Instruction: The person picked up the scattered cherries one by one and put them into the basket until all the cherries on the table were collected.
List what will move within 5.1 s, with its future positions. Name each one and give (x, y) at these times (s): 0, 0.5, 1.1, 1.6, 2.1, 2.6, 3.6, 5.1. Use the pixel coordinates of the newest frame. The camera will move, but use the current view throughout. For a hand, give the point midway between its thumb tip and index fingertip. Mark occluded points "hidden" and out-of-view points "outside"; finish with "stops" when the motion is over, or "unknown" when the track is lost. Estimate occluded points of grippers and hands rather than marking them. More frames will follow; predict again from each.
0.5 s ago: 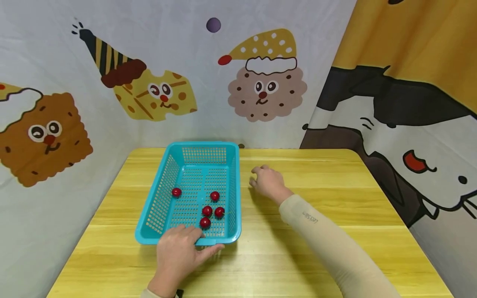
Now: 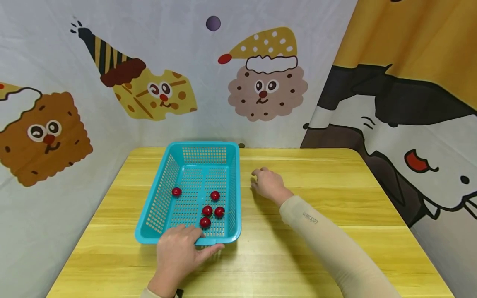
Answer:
red cherry: hidden (259, 179) (238, 149) (211, 182) (213, 184) (213, 185) (179, 197) (179, 197)
right hand: (253, 180) (259, 178) (236, 150) (208, 183) (210, 187) stops

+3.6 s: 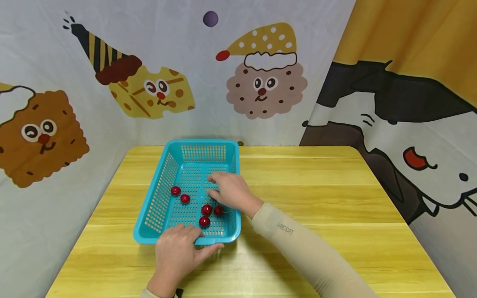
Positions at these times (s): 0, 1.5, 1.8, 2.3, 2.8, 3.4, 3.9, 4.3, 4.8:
red cherry: hidden hidden hidden hidden hidden hidden (244, 184) (234, 150) (213, 188)

